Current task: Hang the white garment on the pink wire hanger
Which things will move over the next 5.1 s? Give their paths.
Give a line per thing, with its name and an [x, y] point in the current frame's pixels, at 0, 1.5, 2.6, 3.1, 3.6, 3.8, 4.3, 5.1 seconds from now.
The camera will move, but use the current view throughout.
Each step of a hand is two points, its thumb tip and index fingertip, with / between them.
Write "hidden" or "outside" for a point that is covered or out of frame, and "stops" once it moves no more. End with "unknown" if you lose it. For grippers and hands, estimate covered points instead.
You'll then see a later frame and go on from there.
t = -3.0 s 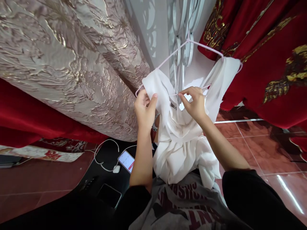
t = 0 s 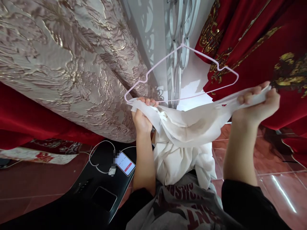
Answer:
white garment: [185, 135] [178, 137] [180, 131] [181, 132] [182, 134] [183, 135] [181, 134] [183, 136]
left hand: [147, 103]/[144, 103] [156, 80]/[148, 88] [141, 73]/[140, 77] [154, 105]/[149, 102] [163, 105]/[162, 102] [162, 106]/[162, 106] [122, 101]/[123, 89] [150, 102]/[148, 103]
right hand: [270, 88]/[255, 85] [188, 97]/[186, 101] unknown

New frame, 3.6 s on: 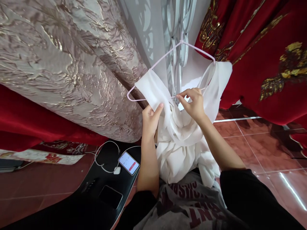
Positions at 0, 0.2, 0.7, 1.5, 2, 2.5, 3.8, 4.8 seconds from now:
white garment: [183, 133] [184, 134] [182, 133] [185, 135] [185, 135] [187, 135] [180, 139] [183, 133]
pink wire hanger: [179, 73] [181, 73] [180, 73] [181, 75] [181, 73] [182, 73] [188, 72] [181, 70]
left hand: [163, 104]/[163, 101] [163, 105]/[163, 105] [122, 101]/[123, 90] [150, 102]/[148, 102] [148, 104]/[147, 103] [148, 104]/[147, 102] [159, 77]/[143, 92] [149, 72]/[136, 82]
right hand: [177, 96]/[179, 100] [178, 96]/[181, 100] [178, 97]/[181, 100] [210, 74]/[218, 80] [230, 65]/[229, 74] unknown

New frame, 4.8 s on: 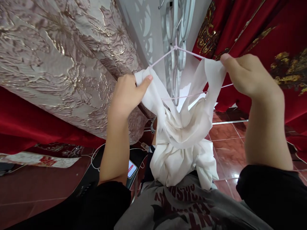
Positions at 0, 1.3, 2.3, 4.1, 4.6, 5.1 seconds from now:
white garment: [181, 135] [181, 137] [180, 138] [185, 140] [179, 141] [171, 141]
pink wire hanger: [179, 75] [180, 78] [176, 79] [184, 79] stops
left hand: [148, 77]/[136, 86] [164, 100]/[161, 100] [134, 102]/[143, 107] [137, 101]/[142, 109] [141, 104]/[146, 110] [96, 92]/[116, 90]
right hand: [222, 57]/[239, 74] [179, 98]/[181, 103] [211, 93]/[226, 82] [285, 91]/[284, 78] [203, 97]/[196, 98] [196, 103]/[196, 102]

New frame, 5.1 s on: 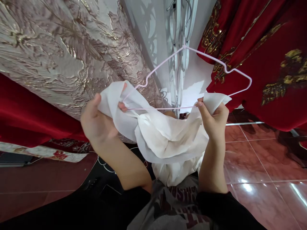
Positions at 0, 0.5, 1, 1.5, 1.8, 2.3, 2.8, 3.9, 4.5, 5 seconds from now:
white garment: [172, 141] [178, 137] [190, 137] [191, 137] [189, 137] [184, 135] [183, 135] [179, 139] [182, 142] [184, 138]
pink wire hanger: [185, 80] [186, 77] [179, 76] [181, 76] [182, 76] [184, 76] [183, 77] [178, 80] stops
left hand: [101, 92]/[120, 90] [144, 78]/[137, 89] [139, 79]/[137, 86] [141, 81]/[139, 88] [144, 81]/[141, 89] [141, 74]/[129, 91] [145, 77]/[134, 93] [112, 105]/[103, 92] [143, 109]/[139, 102] [147, 106]/[140, 101]
right hand: [198, 103]/[198, 102] [212, 101]/[201, 102] [286, 86]/[256, 79] [289, 77]/[259, 88] [265, 55]/[256, 64] [271, 37]/[262, 83] [238, 56]/[242, 48] [172, 109]/[170, 110] [175, 108]/[172, 104] unknown

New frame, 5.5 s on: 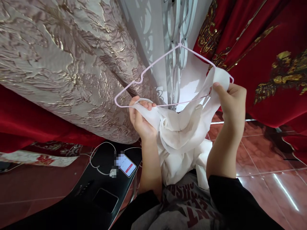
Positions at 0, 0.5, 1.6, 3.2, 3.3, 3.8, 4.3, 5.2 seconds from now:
white garment: [181, 137] [185, 135] [174, 138] [179, 132] stops
pink wire hanger: [177, 77] [180, 77] [184, 77] [179, 73] [179, 73] [182, 74] [183, 77] [184, 75]
left hand: [143, 105]/[138, 100] [144, 105]/[139, 99] [127, 95]/[119, 77] [150, 77]/[141, 85] [150, 78]/[141, 84] [137, 101]/[134, 96] [158, 109]/[158, 110] [160, 101]/[156, 105]
right hand: [214, 83]/[213, 95] [261, 68]/[255, 65] [192, 101]/[193, 102] [228, 48]/[222, 68] [236, 45]/[222, 67] [174, 98]/[173, 98] [176, 104]/[177, 106] [176, 103]/[176, 105]

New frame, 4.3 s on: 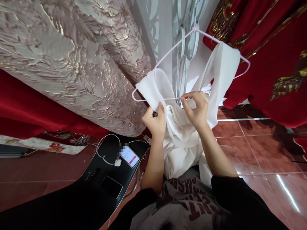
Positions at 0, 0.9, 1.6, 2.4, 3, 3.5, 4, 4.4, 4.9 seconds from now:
pink wire hanger: [192, 67] [193, 65] [191, 67] [186, 67] [188, 66] [187, 67] [196, 65] stops
left hand: [162, 102]/[163, 104] [165, 93]/[161, 98] [120, 88]/[114, 81] [156, 95]/[157, 97] [157, 97]/[158, 98] [151, 94]/[149, 95] [162, 97]/[159, 99] [146, 105]/[140, 109] [136, 79]/[141, 82]
right hand: [182, 98]/[182, 100] [182, 96]/[182, 99] [182, 97]/[182, 100] [223, 78]/[228, 79] [224, 77]/[239, 85] [272, 46]/[276, 39] [202, 88]/[195, 90] [205, 90]/[200, 89] [202, 93]/[197, 92]

